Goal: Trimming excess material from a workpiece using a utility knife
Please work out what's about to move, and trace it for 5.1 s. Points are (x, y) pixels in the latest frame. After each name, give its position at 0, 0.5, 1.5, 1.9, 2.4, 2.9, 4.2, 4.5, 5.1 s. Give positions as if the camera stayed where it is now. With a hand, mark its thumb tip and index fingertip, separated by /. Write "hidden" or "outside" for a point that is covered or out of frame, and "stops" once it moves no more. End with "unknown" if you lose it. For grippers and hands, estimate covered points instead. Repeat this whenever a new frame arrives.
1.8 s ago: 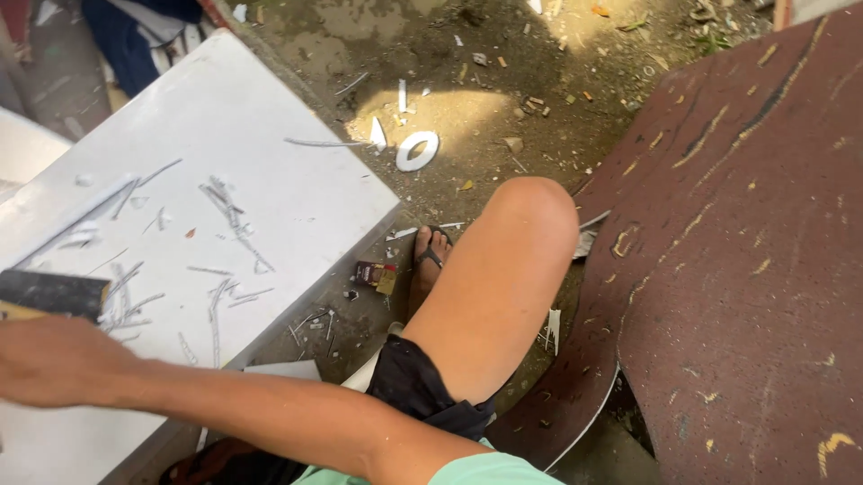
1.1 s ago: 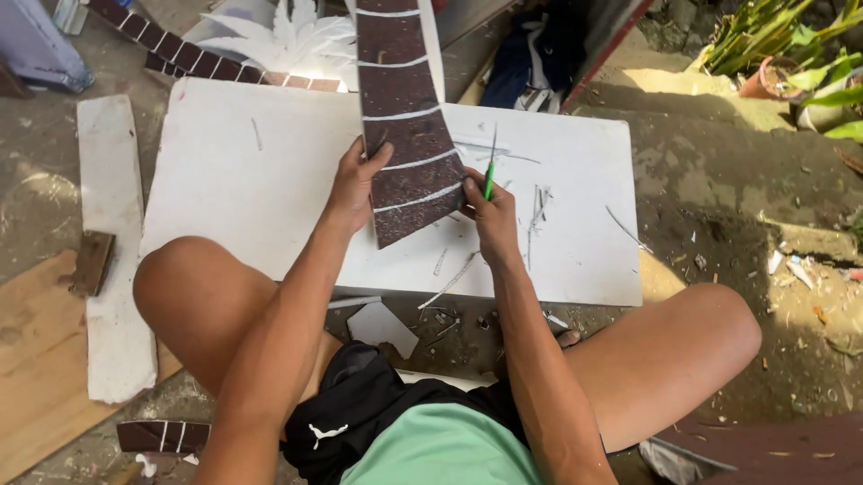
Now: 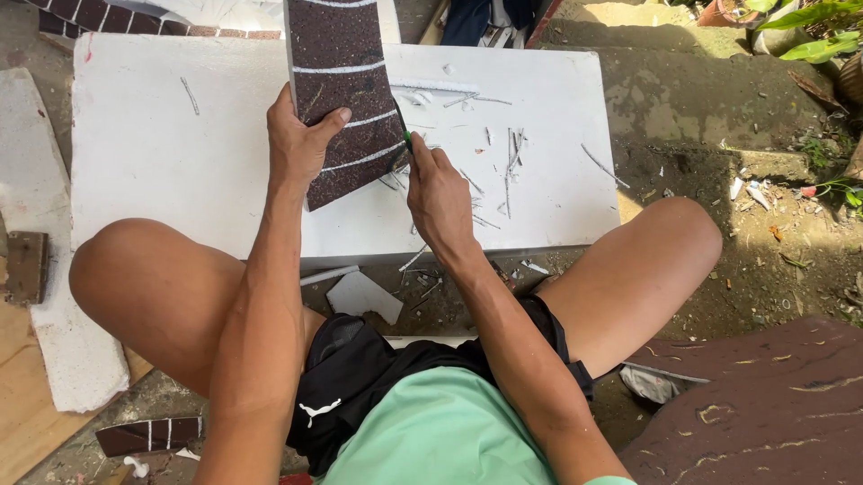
brown foam strip with white stripes: (340, 67) (342, 69) (340, 70) (338, 64) (353, 66) (360, 63) (345, 60) stops
green utility knife: (407, 137) (405, 137) (413, 142) (409, 135) (429, 108) (418, 107) (403, 89) (425, 107) (413, 114)
left hand: (348, 114)/(329, 89) (350, 109)/(331, 90) (351, 108)/(331, 82) (349, 107)/(330, 82) (353, 116)/(340, 82) (361, 88)/(348, 70) (352, 74)/(337, 66) stops
right hand: (410, 158)/(412, 132) (411, 154)/(410, 135) (428, 149)/(416, 146) (424, 136)/(410, 138) (427, 123)/(428, 110) (417, 124)/(419, 102) (410, 104)/(407, 108) (436, 121)/(424, 111) (429, 120)/(409, 111)

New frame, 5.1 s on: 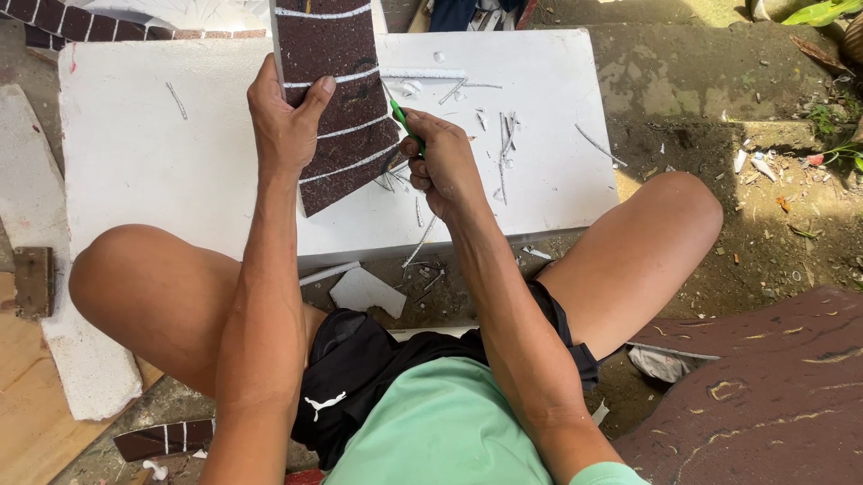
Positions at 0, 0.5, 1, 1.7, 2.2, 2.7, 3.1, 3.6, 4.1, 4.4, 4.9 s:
brown foam strip with white stripes: (326, 65) (330, 66) (320, 48) (306, 28) (315, 21) (311, 21) (311, 19) (309, 20) stops
green utility knife: (399, 113) (393, 105) (414, 89) (407, 72) (383, 73) (379, 73) (374, 68) (403, 82) (374, 44) (368, 28) (406, 16)
left hand: (335, 79)/(318, 66) (336, 81)/(320, 67) (327, 85)/(313, 50) (317, 39)/(303, 29) (326, 41)/(311, 27) (325, 40)/(308, 22) (325, 41)/(309, 25) (322, 33)/(308, 21) (322, 34)/(308, 22) (322, 36)/(308, 23) (316, 38)/(303, 22)
right hand: (415, 118)/(396, 110) (411, 110)/(385, 106) (414, 110)/(411, 101) (412, 91)/(407, 78) (401, 83)/(381, 70) (399, 76)/(371, 60) (395, 71)/(367, 54) (420, 91)/(400, 72) (382, 67)/(377, 57) (378, 51)/(377, 43) (412, 37)/(412, 20)

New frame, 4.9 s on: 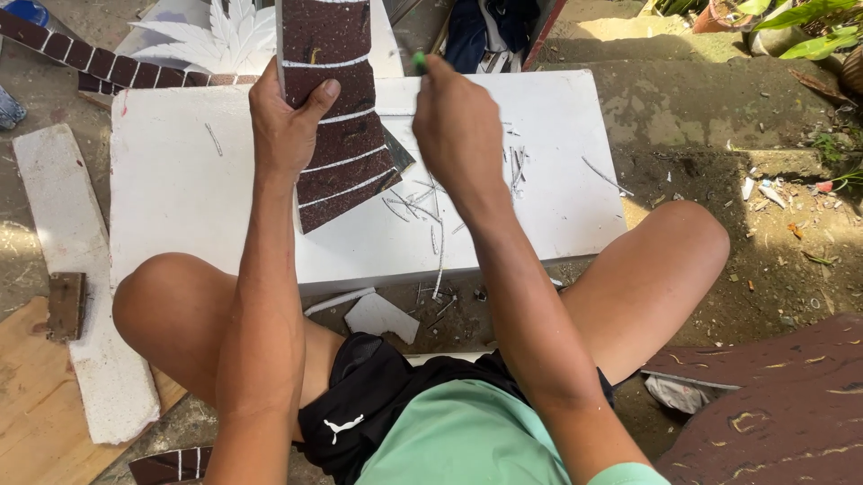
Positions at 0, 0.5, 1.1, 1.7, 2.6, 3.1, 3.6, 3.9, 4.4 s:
brown foam strip with white stripes: (328, 62) (350, 55) (326, 53) (327, 55) (326, 51) (325, 55) (325, 54) (323, 54) (327, 61)
green utility knife: (419, 61) (408, 69) (392, 62) (383, 62) (363, 43) (385, 88) (375, 82) (382, 88) (373, 84)
left hand: (337, 82)/(325, 68) (346, 95)/(339, 62) (332, 17)/(308, 27) (325, 16)/(309, 17) (324, 15)/(306, 14) (322, 17)/(305, 14) stops
right hand: (425, 79)/(425, 64) (405, 91)/(403, 77) (394, 95)/(400, 56) (389, 92)/(394, 62) (375, 68)/(375, 68) (405, 97)/(381, 77) (397, 86)/(365, 67) (404, 93)/(374, 81) (394, 85)/(363, 71)

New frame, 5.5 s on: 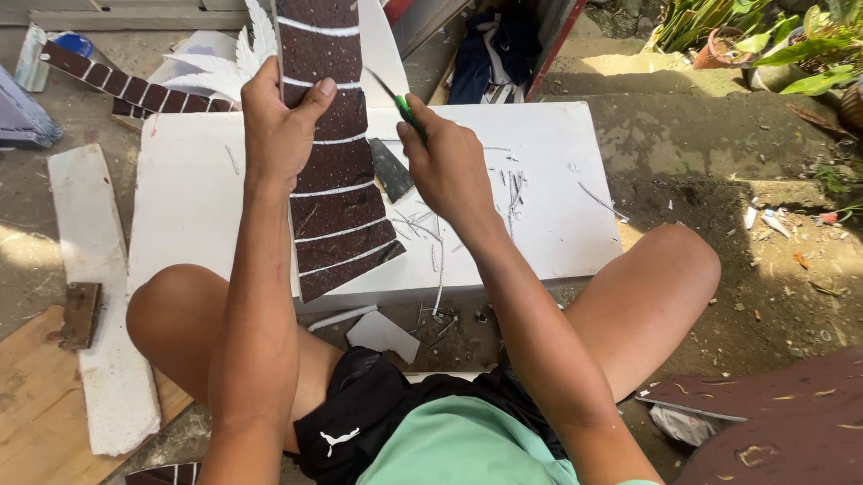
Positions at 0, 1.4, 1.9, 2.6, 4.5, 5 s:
brown foam strip with white stripes: (324, 74) (332, 84) (331, 82) (307, 61) (321, 63) (308, 141)
green utility knife: (403, 106) (376, 113) (376, 118) (422, 134) hidden (351, 141)
left hand: (332, 85)/(318, 75) (339, 91)/(328, 85) (336, 90)/(324, 86) (311, 67)/(301, 44) (266, 36)/(254, 16) (335, 148)/(324, 145)
right hand: (404, 129)/(411, 98) (387, 131)/(384, 116) (386, 135)/(386, 125) (426, 150)/(427, 126) (359, 34)/(360, 30) (372, 156)/(357, 138)

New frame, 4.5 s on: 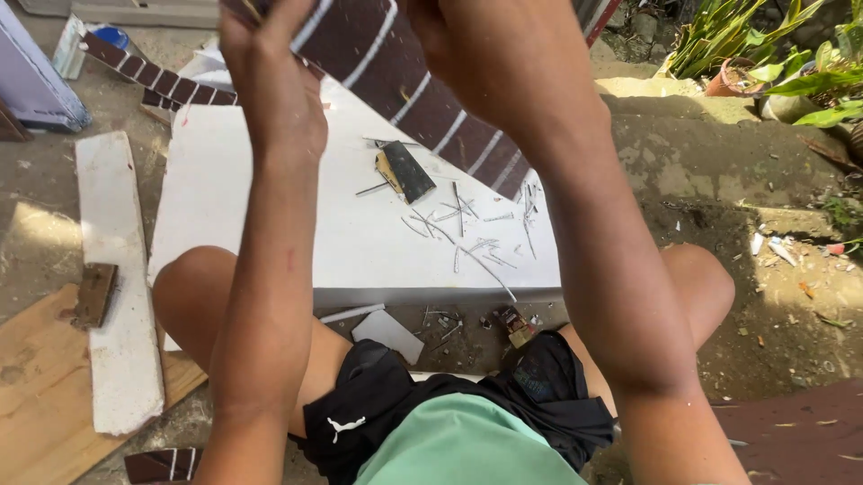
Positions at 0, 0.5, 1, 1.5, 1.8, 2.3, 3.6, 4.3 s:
brown foam strip with white stripes: (357, 40) (328, 124) (331, 127) (332, 129) (329, 127) (329, 128) (334, 123) (340, 129)
green utility knife: hidden (375, 123) (378, 132) (388, 125) (406, 134) (403, 140) (397, 114) (411, 134)
left hand: (308, 7)/outside (354, 132)/(343, 129) (355, 139)/(348, 131) (355, 138)/(348, 133) (352, 136)/(345, 130) (353, 137)/(347, 134) (361, 138)/(353, 133) (364, 140)/(358, 136)
right hand: (405, 10)/(405, 6) (395, 140)/(381, 122) (394, 150)/(389, 133) (401, 123)/(411, 137) (407, 152)/(415, 136) (406, 146)/(418, 147) (399, 122)/(411, 121) (417, 140)/(422, 131)

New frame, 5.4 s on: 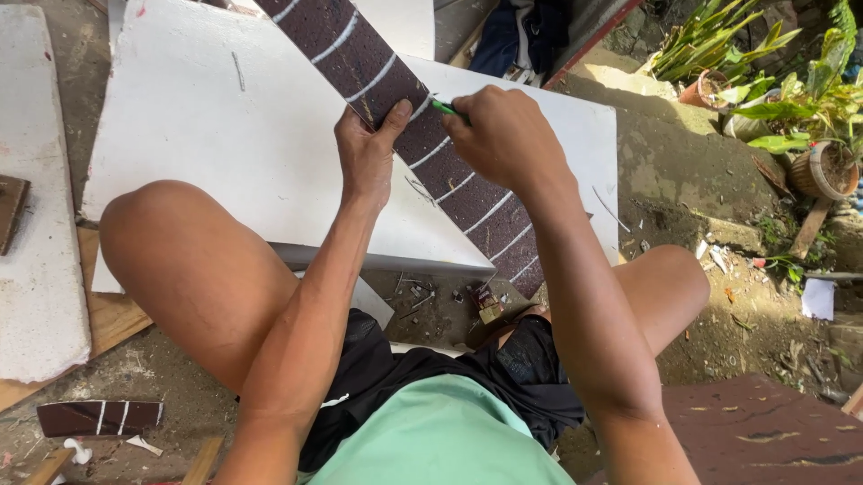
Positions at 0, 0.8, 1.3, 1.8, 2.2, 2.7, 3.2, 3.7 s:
brown foam strip with white stripes: (378, 88) (376, 89) (378, 88) (377, 88) (379, 87) (386, 92) (377, 107) (376, 112)
green utility knife: (445, 108) (461, 101) (457, 109) (448, 115) (446, 112) (461, 105) (445, 122) (423, 123)
left hand: (407, 111)/(397, 101) (412, 112)/(394, 99) (410, 111)/(394, 90) (411, 111)/(394, 89) (411, 117)/(396, 94) (410, 133)/(403, 108) (384, 94)/(374, 95) (382, 94)/(373, 92)
right hand: (449, 114)/(455, 134) (478, 116)/(475, 104) (482, 124)/(471, 109) (474, 123)/(469, 123) (482, 118)/(478, 139) (460, 122)/(453, 123) (449, 152)/(456, 116) (437, 154)/(435, 124)

